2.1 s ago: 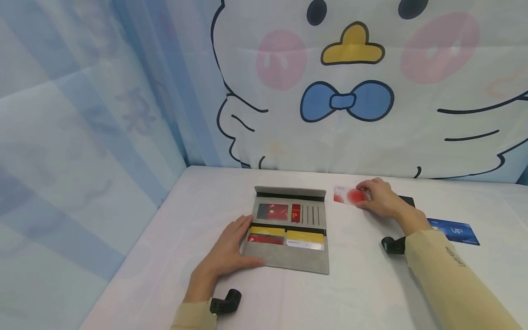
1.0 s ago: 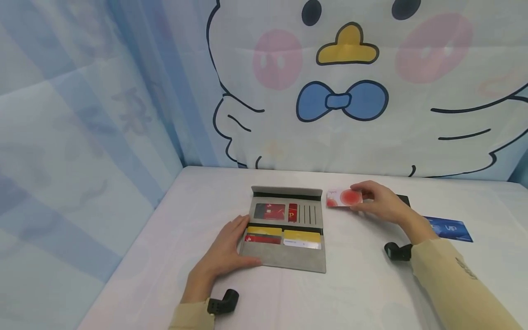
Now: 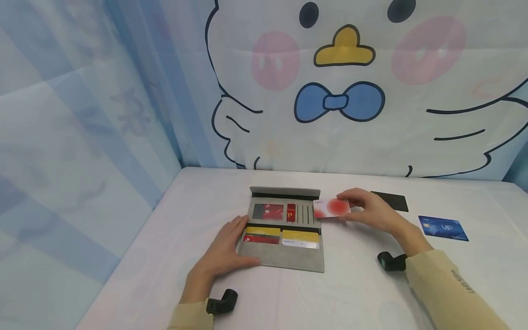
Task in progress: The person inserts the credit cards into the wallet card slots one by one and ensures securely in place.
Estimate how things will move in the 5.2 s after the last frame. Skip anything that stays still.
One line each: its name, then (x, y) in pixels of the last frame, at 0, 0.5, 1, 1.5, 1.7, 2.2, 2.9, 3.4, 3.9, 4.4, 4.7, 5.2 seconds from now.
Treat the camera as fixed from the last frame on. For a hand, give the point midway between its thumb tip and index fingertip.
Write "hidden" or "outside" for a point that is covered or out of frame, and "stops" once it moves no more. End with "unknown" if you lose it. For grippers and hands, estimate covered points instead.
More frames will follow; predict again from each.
white card with red circle: (332, 208) (320, 209) (315, 210) (311, 212) (310, 212) (306, 213) (305, 213) (305, 213) (302, 213) (300, 214) stops
right hand: (338, 206) (327, 208) (322, 209) (317, 210) (316, 211) (308, 212) (312, 212) (311, 212) (306, 213) (300, 213) stops

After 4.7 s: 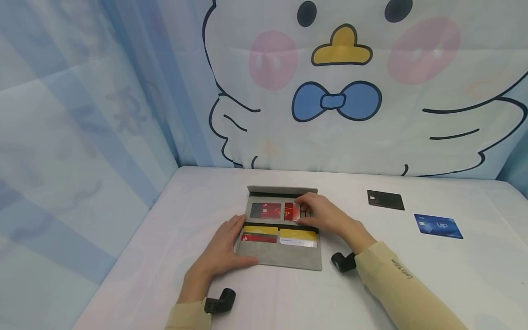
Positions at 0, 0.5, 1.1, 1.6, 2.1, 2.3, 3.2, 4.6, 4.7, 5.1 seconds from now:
right hand: (296, 212) (294, 211) (294, 211) (303, 208) (324, 204) (333, 202) (365, 197) (388, 199) stops

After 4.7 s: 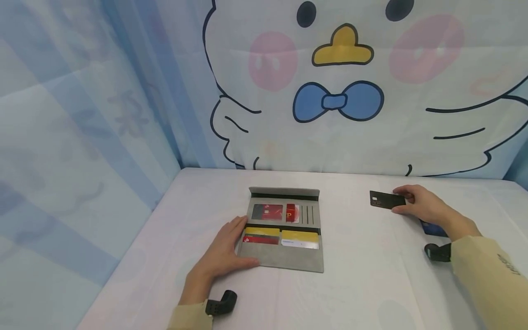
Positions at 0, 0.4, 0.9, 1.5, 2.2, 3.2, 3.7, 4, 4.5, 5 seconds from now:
black credit card: (388, 201) (388, 200) (389, 200) (390, 203) (380, 199) (342, 207) (325, 212) (319, 213) (315, 213) (312, 211)
right hand: (390, 200) (390, 201) (391, 200) (390, 202) (385, 199) (347, 207) (330, 211) (324, 212) (318, 212) (315, 211)

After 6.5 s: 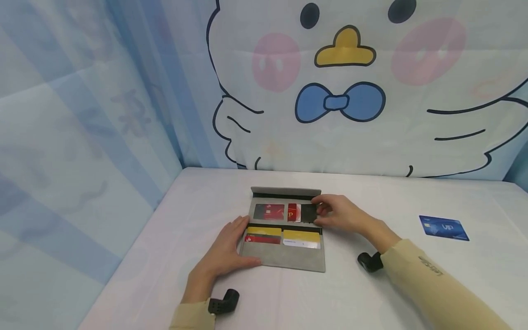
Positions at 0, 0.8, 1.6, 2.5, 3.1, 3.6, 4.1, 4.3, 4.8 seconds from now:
right hand: (314, 212) (305, 213) (311, 210) (327, 207) (349, 208) (372, 209) (400, 210) (410, 211) (432, 217)

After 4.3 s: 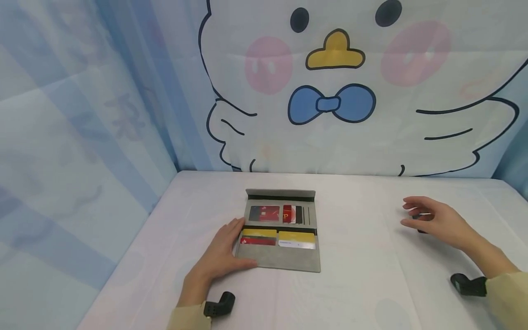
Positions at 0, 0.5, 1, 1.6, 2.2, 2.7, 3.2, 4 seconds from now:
blue VIP card: (421, 221) (421, 221) (435, 224) (438, 225) (438, 224) (439, 222) (437, 223) (409, 214)
right hand: (402, 210) (424, 215) (435, 220) (438, 223) (440, 224) (440, 223) (437, 220) (409, 211)

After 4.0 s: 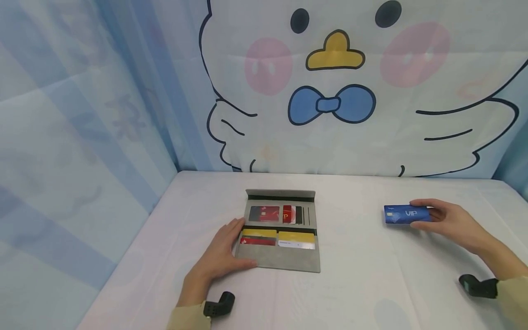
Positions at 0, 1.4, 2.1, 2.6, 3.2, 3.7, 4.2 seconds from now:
blue VIP card: (408, 214) (337, 211) (322, 212) (319, 213) stops
right hand: (408, 212) (340, 208) (325, 209) (321, 210) (323, 210) (321, 210) (317, 211)

